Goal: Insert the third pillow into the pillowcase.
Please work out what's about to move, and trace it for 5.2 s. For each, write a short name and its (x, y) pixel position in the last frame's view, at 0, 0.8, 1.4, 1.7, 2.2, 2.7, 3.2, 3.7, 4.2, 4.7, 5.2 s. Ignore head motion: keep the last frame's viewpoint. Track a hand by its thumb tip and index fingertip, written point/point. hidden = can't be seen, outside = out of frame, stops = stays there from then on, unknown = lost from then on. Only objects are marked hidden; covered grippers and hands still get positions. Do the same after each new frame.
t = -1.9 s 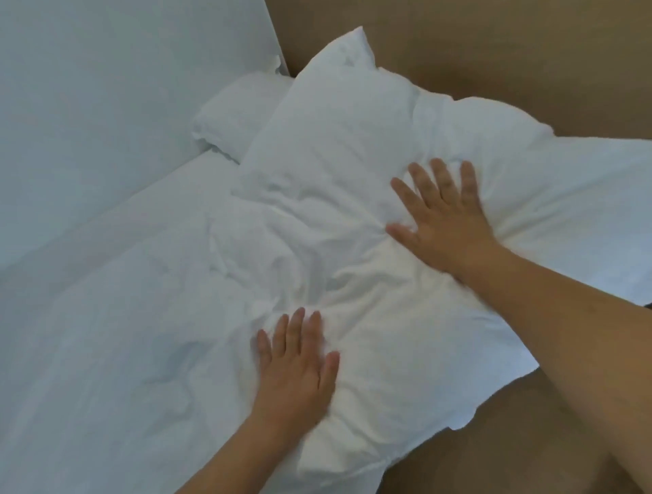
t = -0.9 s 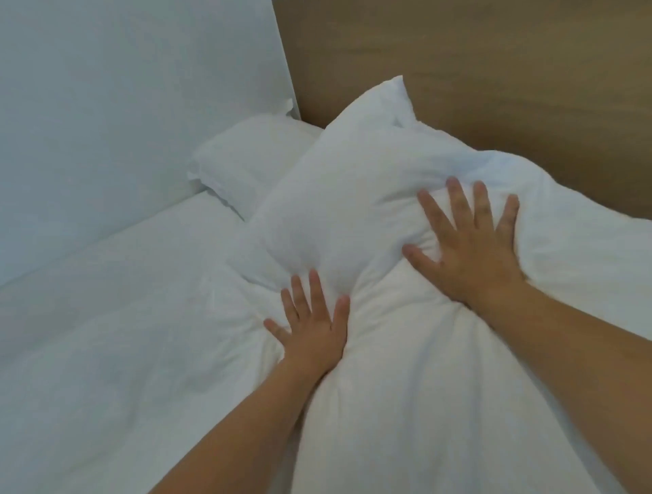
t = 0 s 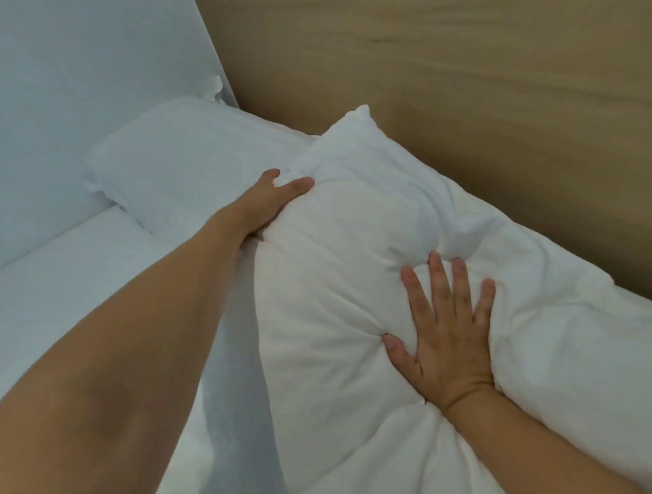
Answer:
thin white duvet: (397, 356) (331, 482) outside outside (160, 301) (186, 313) (183, 326) (220, 352) (71, 485) (74, 470) (67, 493)
left hand: (312, 175)/(289, 181) (244, 347)/(248, 266) (194, 348)/(201, 287) unknown
right hand: (384, 322)/(407, 266) (410, 355)/(405, 316) (382, 326)/(399, 294) outside (183, 261)/(199, 231) (203, 267)/(196, 234) (194, 259)/(183, 210) (287, 224)/(295, 184) (204, 451)/(230, 390) (192, 418)/(211, 364) (116, 473)/(152, 413)

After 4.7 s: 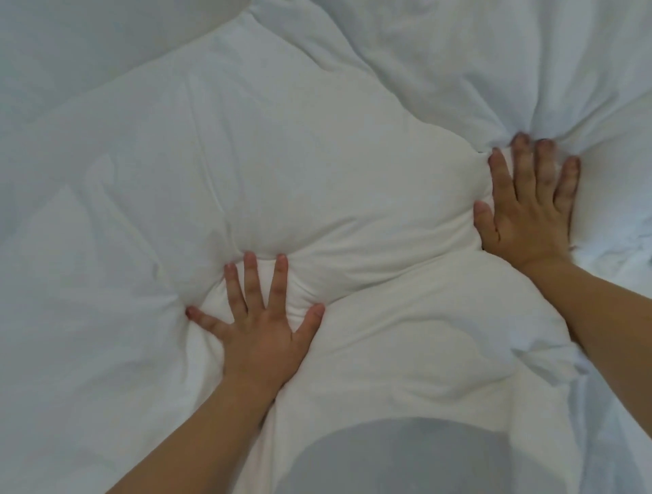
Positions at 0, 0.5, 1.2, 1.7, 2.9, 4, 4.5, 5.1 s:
thin white duvet: (357, 224) (366, 236) (388, 357) (287, 386) (252, 334) (232, 421) outside hidden
left hand: (317, 302)/(278, 256) (319, 287)/(282, 244) outside outside/(49, 439) (177, 393)/(155, 344) outside outside unknown
right hand: (475, 199)/(497, 151) (460, 212)/(457, 179) (500, 352)/(487, 285) outside/(203, 485) (275, 463)/(282, 400) outside outside unknown

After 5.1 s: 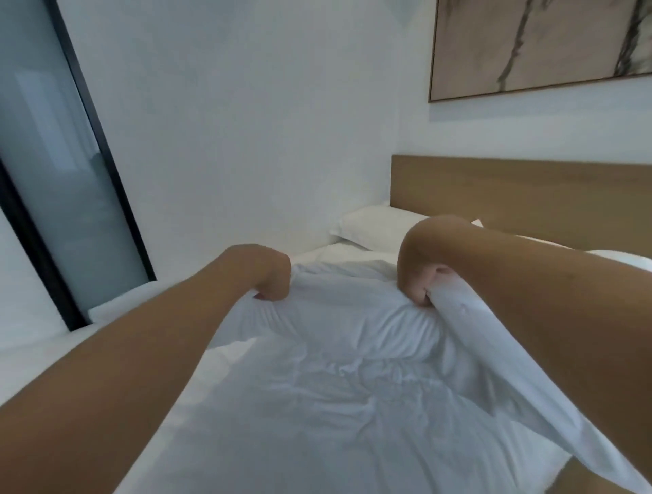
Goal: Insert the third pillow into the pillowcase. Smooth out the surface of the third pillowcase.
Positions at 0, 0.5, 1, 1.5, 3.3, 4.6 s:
thin white duvet: (351, 306) (402, 351) (394, 306) (390, 310) (403, 303) (355, 302)
left hand: (267, 289)/(270, 281) (335, 276)/(338, 265) (351, 234)/(350, 235) (362, 273)/(359, 274) (392, 275)/(380, 267) (327, 263)/(320, 260)
right hand: (429, 298)/(441, 297) (460, 306)/(451, 288) (428, 242)/(425, 243) (407, 269)/(411, 273) (416, 263)/(422, 265) (369, 276)/(374, 264)

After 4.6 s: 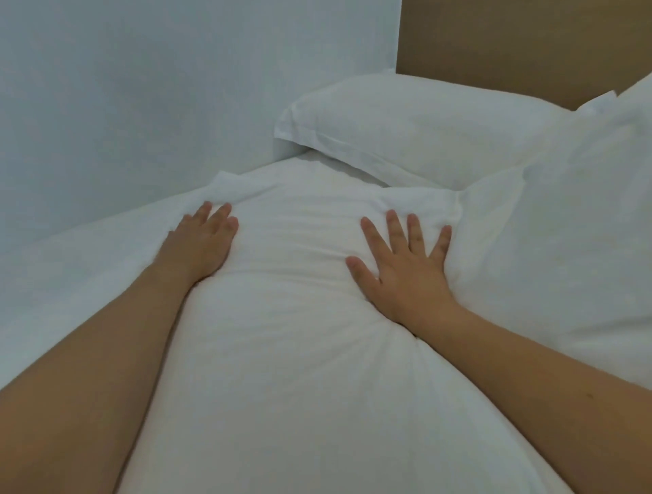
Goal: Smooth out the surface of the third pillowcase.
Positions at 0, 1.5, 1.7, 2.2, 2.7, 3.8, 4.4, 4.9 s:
thin white duvet: (316, 326) (420, 377) (423, 384) (421, 357) (403, 355) (323, 430) (298, 454) (244, 384)
left hand: (235, 217)/(226, 205) outside/(248, 449) outside/(512, 363) (614, 254)/(560, 201) (578, 278)/(536, 225) (547, 304)/(508, 258) (603, 278)/(520, 252) outside
right hand: (353, 257)/(368, 215) outside outside outside (637, 274)/(640, 228) (622, 302)/(623, 253) outside outside

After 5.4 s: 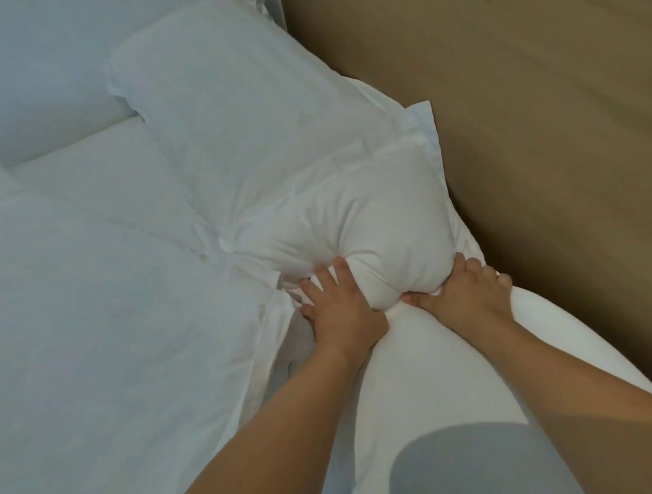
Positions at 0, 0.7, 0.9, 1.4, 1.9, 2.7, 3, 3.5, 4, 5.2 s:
white pillow: (428, 336) outside hidden outside outside outside stops

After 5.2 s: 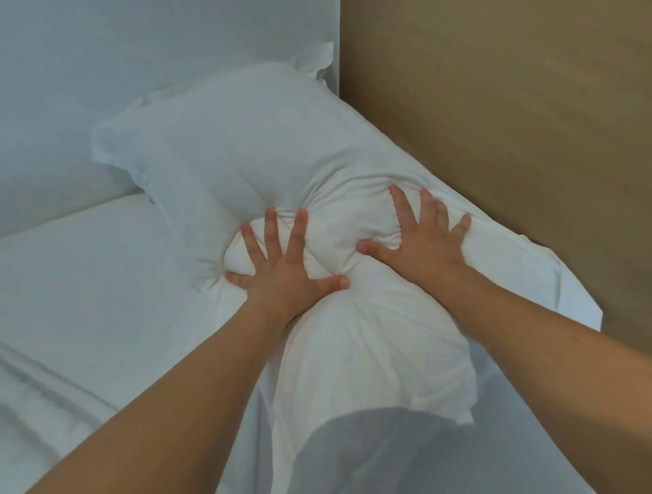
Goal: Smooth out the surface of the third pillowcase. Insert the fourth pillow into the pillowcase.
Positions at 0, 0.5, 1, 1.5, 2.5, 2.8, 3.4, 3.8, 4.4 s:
white pillow: (316, 214) (346, 251) (356, 251) hidden hidden hidden hidden hidden hidden
left hand: (353, 278)/(302, 210) (448, 458)/(414, 343) (349, 340)/(348, 306) unknown
right hand: (361, 241)/(394, 189) (468, 363)/(475, 285) (480, 315)/(467, 297) unknown

